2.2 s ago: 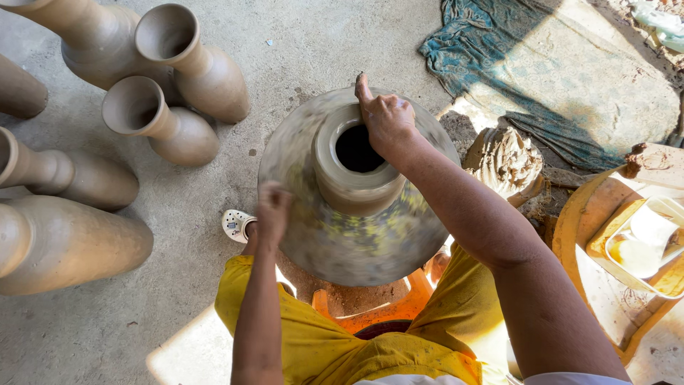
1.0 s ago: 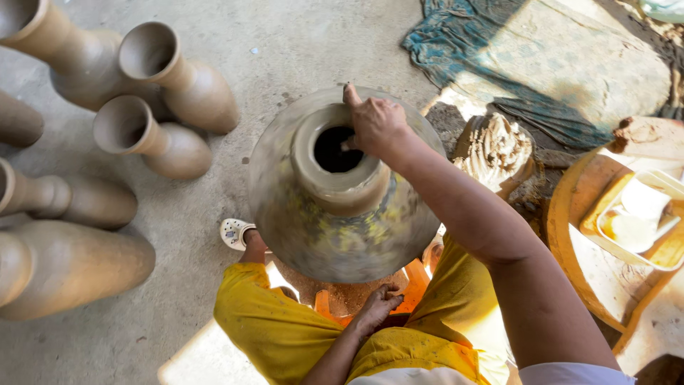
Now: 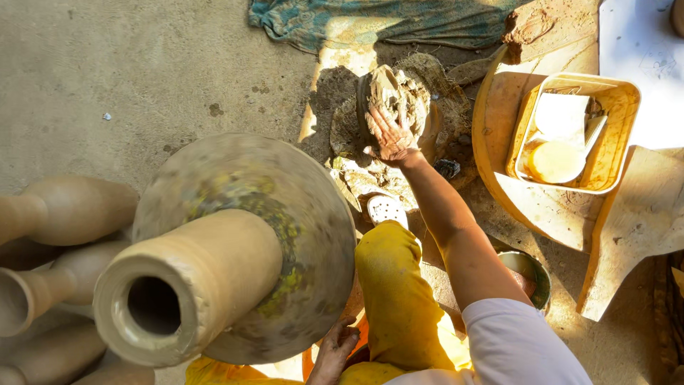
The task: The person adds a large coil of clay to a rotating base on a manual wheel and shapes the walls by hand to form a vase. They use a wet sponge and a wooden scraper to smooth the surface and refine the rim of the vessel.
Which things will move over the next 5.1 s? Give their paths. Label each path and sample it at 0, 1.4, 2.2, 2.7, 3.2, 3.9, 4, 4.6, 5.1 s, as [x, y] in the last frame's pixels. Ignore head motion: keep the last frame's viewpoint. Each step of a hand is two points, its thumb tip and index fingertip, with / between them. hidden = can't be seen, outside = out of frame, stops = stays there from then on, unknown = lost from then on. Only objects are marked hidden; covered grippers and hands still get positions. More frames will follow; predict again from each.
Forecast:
wet red cloth: [468, 280] [468, 280] [456, 248] [490, 305] hidden hidden hidden hidden [512, 303]
left hand: [357, 333]/[354, 317] [342, 364]/[338, 344] [323, 365]/[318, 343] [324, 348]/[318, 327] [320, 357]/[310, 335] [319, 370]/[309, 346] [319, 371]/[308, 346] [317, 376]/[306, 349] outside/[390, 361]
right hand: [365, 151]/[369, 113] [474, 283]/[476, 284] [443, 238]/[443, 239] [485, 302]/[469, 297] [469, 279]/[458, 274] [463, 273]/[465, 275] [459, 273]/[462, 275] [456, 277]/[467, 279] [494, 281]/[490, 279]

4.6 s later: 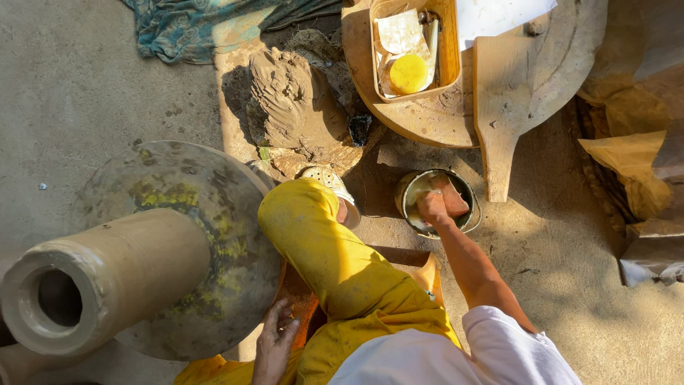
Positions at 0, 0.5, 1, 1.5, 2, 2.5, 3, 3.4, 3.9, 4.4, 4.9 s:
round pottery wheel with yellow stains: [178, 250] [178, 250] [178, 250] [178, 250] [178, 250] [178, 250] [178, 250] [178, 250] [220, 210] [215, 207] [226, 202]
wet red cloth: hidden [433, 188] [429, 185] [474, 208] [472, 188] [454, 181] [433, 103] [292, 59] outside outside [32, 193]
left hand: [296, 318]/[283, 301] [322, 299]/[309, 262] [409, 217]/[420, 194] [466, 210]/[478, 202] [475, 206]/[475, 191] [462, 175]/[465, 165] [436, 100]/[429, 82] [119, 301]/[67, 327] [205, 313]/[202, 319] [216, 297]/[217, 315] [188, 283]/[182, 298]
right hand: [413, 200]/[425, 199] [433, 185]/[430, 185] [431, 195]/[430, 178] [448, 227]/[459, 222] [433, 213]/[428, 206] [432, 209]/[422, 203] [431, 152]/[436, 143] outside outside outside [107, 211]/[78, 191]

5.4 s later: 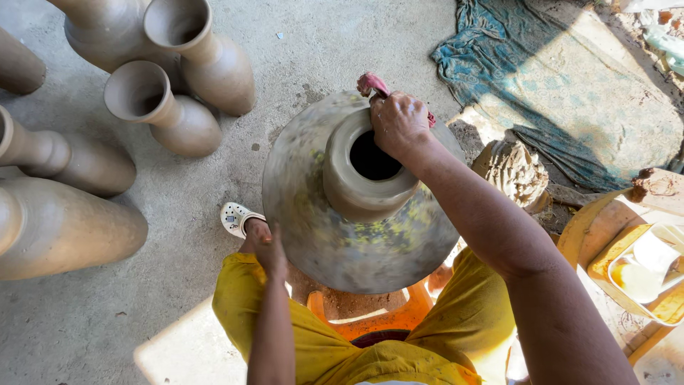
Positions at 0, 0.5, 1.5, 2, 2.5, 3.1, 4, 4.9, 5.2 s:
left hand: [277, 225]/[255, 226] [290, 230]/[263, 236] [294, 205]/[287, 203] [413, 312]/[410, 302] [411, 312]/[405, 300] [411, 315]/[403, 302] [308, 205]/[305, 202] [341, 273]/[337, 269] [407, 312]/[402, 300]

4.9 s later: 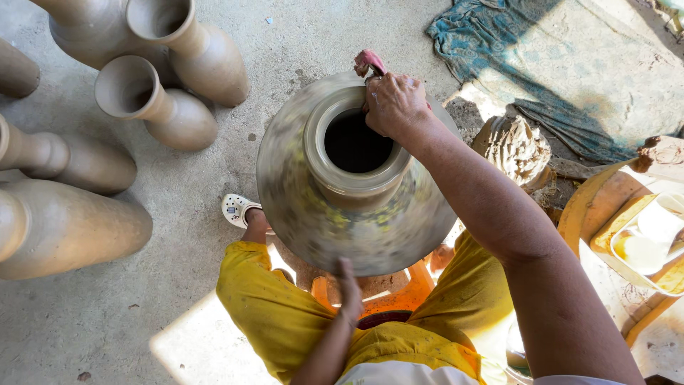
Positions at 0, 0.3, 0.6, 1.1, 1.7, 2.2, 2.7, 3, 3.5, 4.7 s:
left hand: [341, 261]/[337, 257] [408, 296]/[403, 284] [406, 296]/[398, 284] [405, 298]/[397, 285] [397, 306]/[394, 292] [277, 204]/[260, 209] [405, 300]/[399, 286] [396, 300]/[393, 287] [273, 207]/[259, 207] [272, 188]/[238, 173]

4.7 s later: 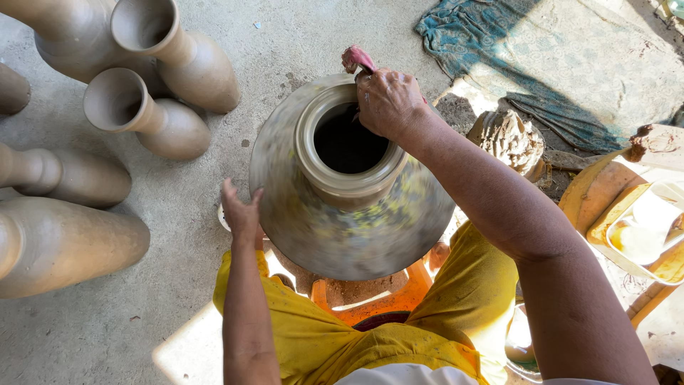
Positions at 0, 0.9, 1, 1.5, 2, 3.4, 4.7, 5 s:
wet red cloth: [358, 60] [359, 57] [358, 56] [361, 54] [361, 57] [366, 51] [368, 43] [363, 45]
left hand: [264, 191]/[230, 178] [405, 296]/[398, 282] [405, 296]/[398, 284] [402, 295]/[395, 283] [369, 277]/[372, 263] [402, 293]/[395, 285] [265, 191]/[243, 194] [402, 279]/[400, 279]
right hand: [363, 110]/[375, 87] [362, 105]/[376, 88] [361, 106]/[377, 89] [370, 99]/[379, 88] [371, 98]/[378, 88] [374, 94]/[381, 81] [378, 91]/[386, 79] [373, 86]/[381, 79]

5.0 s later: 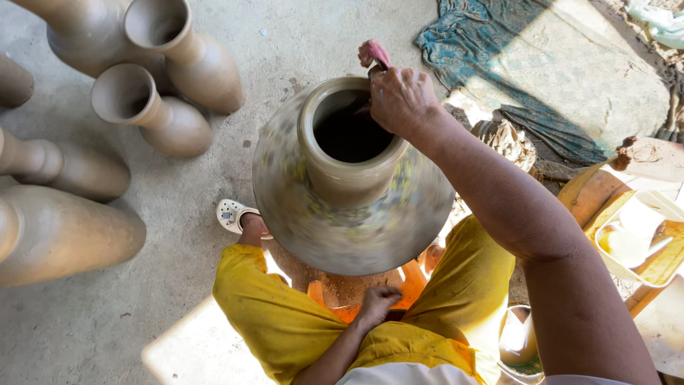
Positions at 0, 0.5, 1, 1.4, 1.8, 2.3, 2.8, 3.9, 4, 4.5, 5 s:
left hand: [400, 286]/[398, 286] [403, 294]/[397, 285] [404, 295]/[398, 286] [403, 294]/[397, 283] [298, 190]/[286, 183] [407, 292]/[404, 286] [366, 271]/[364, 271] [398, 300]/[396, 285] [377, 277]/[377, 274] [331, 257]/[318, 260] [403, 295]/[399, 285]

